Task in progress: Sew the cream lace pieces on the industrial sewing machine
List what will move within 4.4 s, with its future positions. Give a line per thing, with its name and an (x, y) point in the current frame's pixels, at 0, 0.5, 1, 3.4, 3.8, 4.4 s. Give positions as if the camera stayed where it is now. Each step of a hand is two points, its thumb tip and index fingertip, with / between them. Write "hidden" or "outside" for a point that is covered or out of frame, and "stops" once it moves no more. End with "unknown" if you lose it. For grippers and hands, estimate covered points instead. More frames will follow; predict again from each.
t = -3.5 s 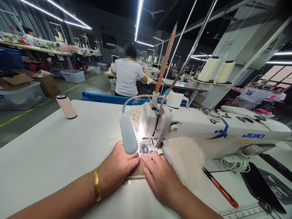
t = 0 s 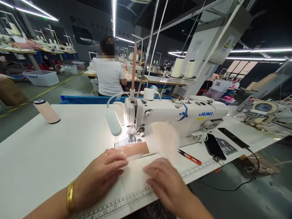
sheer cream lace piece: (136, 176) (131, 169) (127, 172) (125, 163) stops
left hand: (125, 168)/(136, 166) (119, 169)/(126, 160) (120, 183)/(129, 174) (133, 152)/(127, 160) unknown
right hand: (158, 180)/(151, 173) (203, 155)/(201, 150) (145, 184)/(141, 179) (133, 157)/(137, 159) (134, 155)/(139, 158) (132, 156)/(139, 157)

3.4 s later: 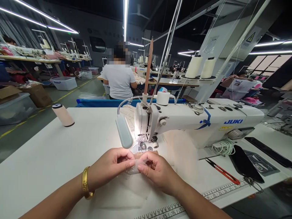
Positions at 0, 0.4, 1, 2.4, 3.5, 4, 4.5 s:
sheer cream lace piece: (135, 173) (137, 172) (137, 174) (138, 174) (124, 190) (135, 168) (137, 165)
right hand: (144, 168)/(148, 169) (145, 166)/(150, 169) (143, 168)/(150, 168) (145, 167)/(151, 169) (140, 198)/(145, 199) (154, 168)/(153, 171) (156, 168)/(147, 173)

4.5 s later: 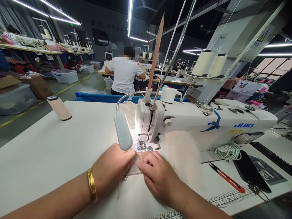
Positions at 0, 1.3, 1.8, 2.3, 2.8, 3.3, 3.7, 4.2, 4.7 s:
sheer cream lace piece: (135, 165) (135, 163) (136, 160) (135, 159) (135, 159) (136, 159) (136, 159) stops
left hand: (138, 156)/(135, 164) (137, 161)/(143, 159) (138, 155)/(143, 152) (138, 155)/(142, 153) (137, 155)/(141, 154) (139, 158)/(142, 165) (139, 159)/(142, 168) (139, 158)/(142, 166) (138, 156)/(143, 164)
right hand: (155, 170)/(145, 174) (157, 171)/(143, 169) (157, 166)/(145, 165) (156, 167)/(144, 165) (155, 166)/(144, 167) (154, 166)/(143, 163) (152, 164)/(143, 161) (154, 164)/(144, 161) (154, 162)/(145, 160)

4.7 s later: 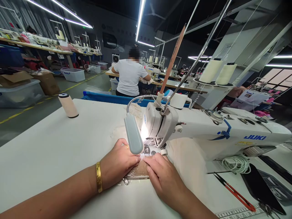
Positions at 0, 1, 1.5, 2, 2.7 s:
sheer cream lace piece: (141, 160) (139, 148) (138, 146) (137, 144) (141, 145)
sheer cream lace piece: hidden hidden (189, 165) (189, 170) (178, 188)
left hand: (143, 159)/(146, 167) (141, 151)/(145, 149) unknown
right hand: (159, 166)/(149, 164) (159, 187)/(154, 184) (205, 187)/(199, 179) (206, 186)/(200, 186) (185, 209)/(177, 206)

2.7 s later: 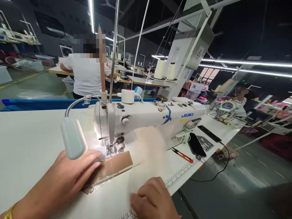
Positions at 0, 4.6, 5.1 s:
sheer cream lace piece: (141, 179) hidden outside

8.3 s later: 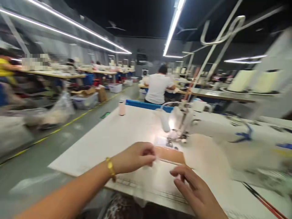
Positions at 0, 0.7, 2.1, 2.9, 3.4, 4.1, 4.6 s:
sheer cream lace piece: (153, 176) (167, 157) (171, 153) (170, 152) (171, 152) (170, 151) (164, 152)
left hand: (170, 159)/(165, 163) (179, 148)/(170, 153) (178, 149)/(172, 155) (177, 145)/(170, 153) (177, 146)/(170, 151) (176, 147)/(169, 151) (174, 147)/(167, 145)
right hand: (183, 184)/(178, 180) (175, 156)/(178, 159) (176, 151)/(178, 154) (177, 150)/(178, 153) (178, 148)/(180, 153) (179, 148)/(180, 155) (173, 160)/(181, 166)

